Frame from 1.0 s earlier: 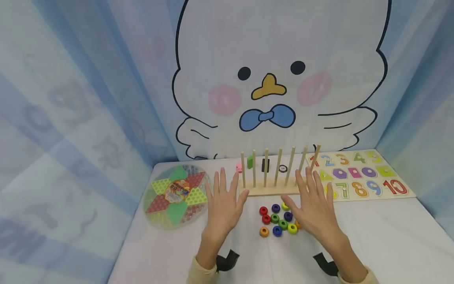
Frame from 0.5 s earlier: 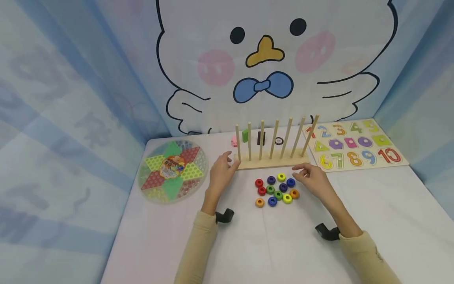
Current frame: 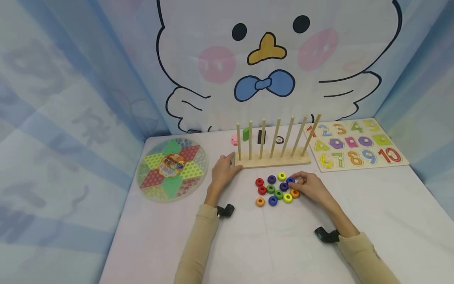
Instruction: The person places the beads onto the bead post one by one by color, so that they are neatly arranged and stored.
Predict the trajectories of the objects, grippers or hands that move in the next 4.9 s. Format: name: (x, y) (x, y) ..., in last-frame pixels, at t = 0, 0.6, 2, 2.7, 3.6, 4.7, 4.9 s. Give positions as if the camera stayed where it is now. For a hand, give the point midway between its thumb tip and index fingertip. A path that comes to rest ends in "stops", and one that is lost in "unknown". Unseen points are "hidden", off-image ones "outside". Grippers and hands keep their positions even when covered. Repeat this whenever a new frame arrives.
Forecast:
blue wooden bead: (291, 181) (252, 124) (240, 159) stops
blue wooden bead: (272, 201) (272, 201) (273, 199) (244, 119) (240, 155) stops
orange wooden bead: (295, 193) (295, 193) (295, 193) (295, 193) (295, 193) (280, 153) (265, 128)
right hand: (291, 180) (253, 127) (270, 202) (243, 122) (279, 171) (279, 154) (264, 131)

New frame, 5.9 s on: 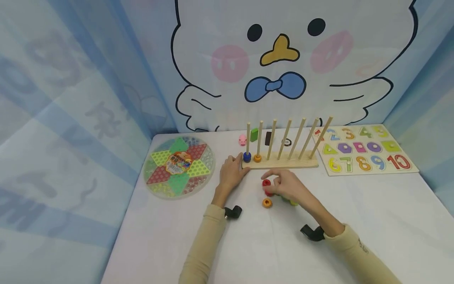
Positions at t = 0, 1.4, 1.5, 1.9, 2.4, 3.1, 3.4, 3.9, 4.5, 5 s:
orange wooden bead: (267, 203) (261, 121) (261, 123) (258, 155) stops
purple wooden bead: (291, 189) (291, 189) (291, 189) (291, 189) (290, 188) (290, 181) (285, 144) (276, 119) (268, 158) (268, 158)
right hand: (264, 181) (261, 122) (261, 124) (273, 144) (289, 187) (288, 179) (285, 145) (276, 119) (279, 142) (279, 180)

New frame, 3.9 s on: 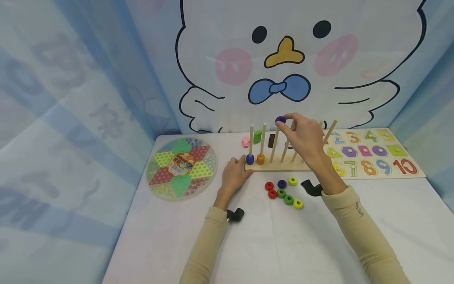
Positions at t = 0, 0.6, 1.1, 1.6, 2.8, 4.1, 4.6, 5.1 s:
purple wooden bead: (280, 121) (271, 161) stops
purple wooden bead: (282, 184) (282, 184) (282, 184) (280, 168) (272, 157) stops
yellow wooden bead: (293, 181) (293, 181) (293, 181) (293, 181) (293, 181) (289, 154) (295, 119) (283, 160)
right hand: (280, 121) (282, 144) (282, 182) (281, 168) (284, 131) (291, 154) (297, 120) (296, 144)

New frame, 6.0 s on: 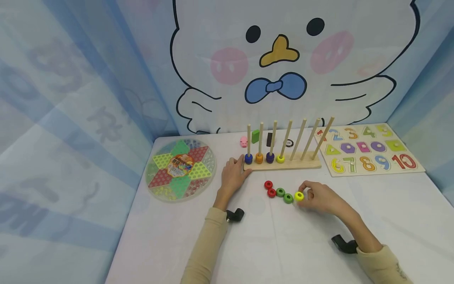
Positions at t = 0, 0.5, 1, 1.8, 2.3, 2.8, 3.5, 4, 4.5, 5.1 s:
yellow wooden bead: (299, 196) (297, 130) (289, 125) (281, 155) stops
green wooden bead: (288, 198) (288, 198) (288, 198) (288, 197) (301, 156) (305, 118) (291, 158) stops
green wooden bead: (280, 192) (280, 192) (280, 192) (280, 192) (280, 192) (280, 192) (280, 192) (282, 189) (307, 125) (292, 154)
right hand: (298, 196) (297, 134) (292, 123) (287, 197) (300, 157) (305, 118) (279, 183) (280, 189) (304, 129) (303, 130)

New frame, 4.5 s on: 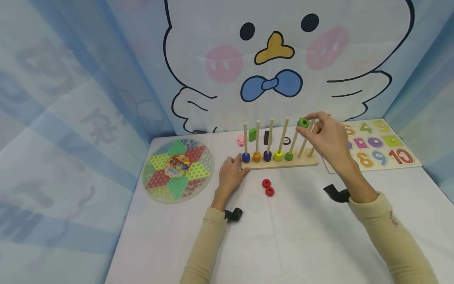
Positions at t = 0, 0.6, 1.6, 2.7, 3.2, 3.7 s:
green wooden bead: (303, 123) (289, 152) (289, 152) (289, 152) (289, 152) hidden
red wooden bead: (270, 191) (270, 191) (273, 182) (299, 155) (299, 155) hidden
red wooden bead: (266, 183) (266, 183) (266, 183) (266, 183) (266, 183) (281, 149)
right hand: (301, 127) (300, 127) (275, 181) (298, 137) (266, 183) (278, 155)

